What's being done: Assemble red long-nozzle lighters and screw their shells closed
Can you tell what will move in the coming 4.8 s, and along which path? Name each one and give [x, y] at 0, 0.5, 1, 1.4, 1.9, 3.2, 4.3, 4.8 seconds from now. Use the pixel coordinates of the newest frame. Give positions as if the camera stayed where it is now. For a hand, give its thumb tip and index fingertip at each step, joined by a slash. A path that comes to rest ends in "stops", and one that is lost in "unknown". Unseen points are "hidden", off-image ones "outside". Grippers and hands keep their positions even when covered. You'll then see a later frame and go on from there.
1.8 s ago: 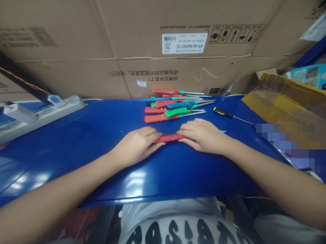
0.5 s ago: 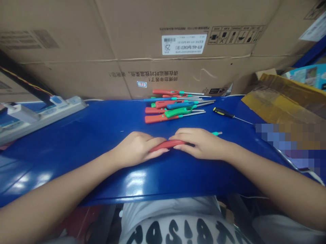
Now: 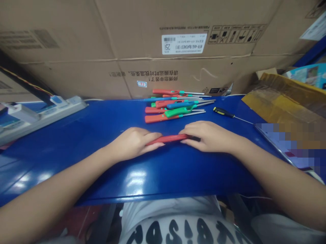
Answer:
red long-nozzle lighter: [173, 138] [172, 135] [169, 131] [167, 136] [168, 135] [174, 138] [174, 135] [177, 135]
left hand: [162, 146]/[161, 138] [161, 142]/[164, 135] [160, 140]/[163, 133] [165, 133]/[168, 146] [162, 142]/[164, 137] [162, 145]/[163, 138] [164, 136]/[159, 142] [165, 145]/[168, 134]
right hand: [182, 142]/[180, 140] [187, 138]/[183, 128] [192, 128]/[190, 126] [190, 128]/[185, 128] [188, 134]/[184, 133] [188, 143]/[185, 140] [183, 134]/[186, 137] [181, 136]/[185, 128]

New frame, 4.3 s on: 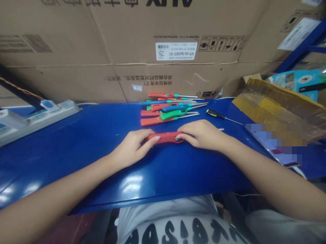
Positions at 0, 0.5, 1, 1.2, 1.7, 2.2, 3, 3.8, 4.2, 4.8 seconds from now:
red long-nozzle lighter: [169, 138] [172, 137] [172, 138] [172, 138] [175, 139] [168, 142] [177, 142] stops
black and yellow screwdriver: [222, 117] [222, 117] [222, 117] [223, 116] [173, 104] [115, 125] [131, 114] [175, 122] [178, 122] [179, 123]
tiny silver screw: [117, 135] [117, 135] [117, 135] [117, 135] [117, 135] [117, 135] [144, 122] [163, 148] stops
left hand: [160, 139]/[155, 145] [161, 147]/[164, 137] [159, 144]/[162, 136] [160, 145]/[162, 136] [158, 148]/[166, 137] [157, 150]/[166, 142] [163, 153]/[170, 141] [166, 154]/[167, 147] [164, 150]/[166, 148] [164, 150]/[166, 149]
right hand: [177, 137]/[181, 139] [177, 138]/[180, 131] [209, 113]/[214, 106] [211, 113]/[214, 110] [173, 100]/[176, 102] [118, 120]/[123, 125] [160, 94]/[166, 98] [182, 105]/[186, 110] [184, 105]/[188, 112] [185, 105]/[189, 110]

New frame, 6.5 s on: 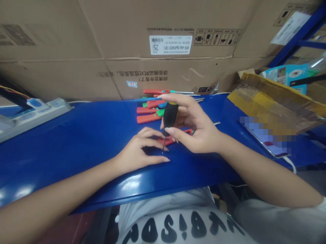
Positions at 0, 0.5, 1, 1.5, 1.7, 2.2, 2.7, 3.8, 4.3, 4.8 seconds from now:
black and yellow screwdriver: [169, 121] [175, 110] [173, 116] [172, 117] [172, 119] [172, 119] [172, 120] [169, 119] [163, 117] [164, 116]
tiny silver screw: [163, 152] [163, 136] [163, 138] [163, 138] [163, 138] [162, 140] stops
left hand: [166, 159]/[168, 148] [162, 150]/[165, 137] [162, 149]/[165, 139] [162, 149]/[166, 139] [162, 150]/[166, 138] [162, 149]/[162, 144] [162, 149]/[162, 143] [163, 149]/[163, 143] [162, 149]/[162, 143] [162, 149]/[163, 140]
right hand: [170, 132]/[162, 99] [171, 119]/[175, 86] [170, 126]/[172, 96] [169, 128]/[169, 98] [169, 129]/[168, 99] [170, 130]/[169, 100] [170, 130]/[170, 100] [170, 129]/[164, 101] [161, 126]/[152, 101] [161, 127]/[155, 103]

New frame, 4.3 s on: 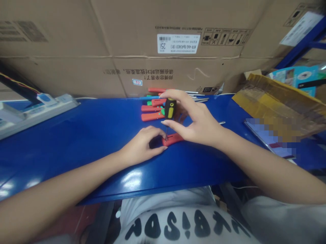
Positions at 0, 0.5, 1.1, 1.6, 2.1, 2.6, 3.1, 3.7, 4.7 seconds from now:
right hand: [167, 123]/[160, 98] [167, 124]/[163, 101] [166, 112]/[165, 97] [177, 102]/[163, 94] [171, 112]/[164, 101] [172, 108]/[161, 93] [171, 113]/[160, 97] [175, 114]/[158, 98] [172, 116]/[160, 100]

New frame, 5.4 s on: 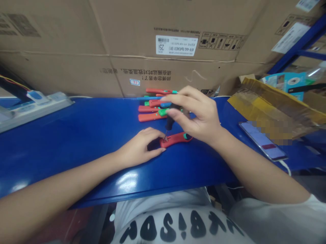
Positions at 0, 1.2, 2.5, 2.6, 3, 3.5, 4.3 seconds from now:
right hand: [170, 112]/[160, 101] [171, 114]/[155, 100] [171, 114]/[155, 101] [171, 112]/[154, 101] [170, 116]/[156, 107] [167, 118]/[162, 115] [163, 123]/[156, 114]

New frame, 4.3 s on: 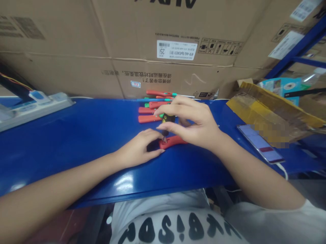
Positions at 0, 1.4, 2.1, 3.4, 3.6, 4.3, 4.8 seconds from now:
black and yellow screwdriver: [168, 124] [163, 125] [160, 127] [165, 127] [167, 126] [174, 123] [166, 124]
right hand: [162, 125]/[155, 116] [165, 122]/[149, 111] [163, 125]/[148, 116] [161, 126]/[152, 117] [163, 126]/[155, 116] [163, 128]/[159, 119] [162, 124]/[152, 111]

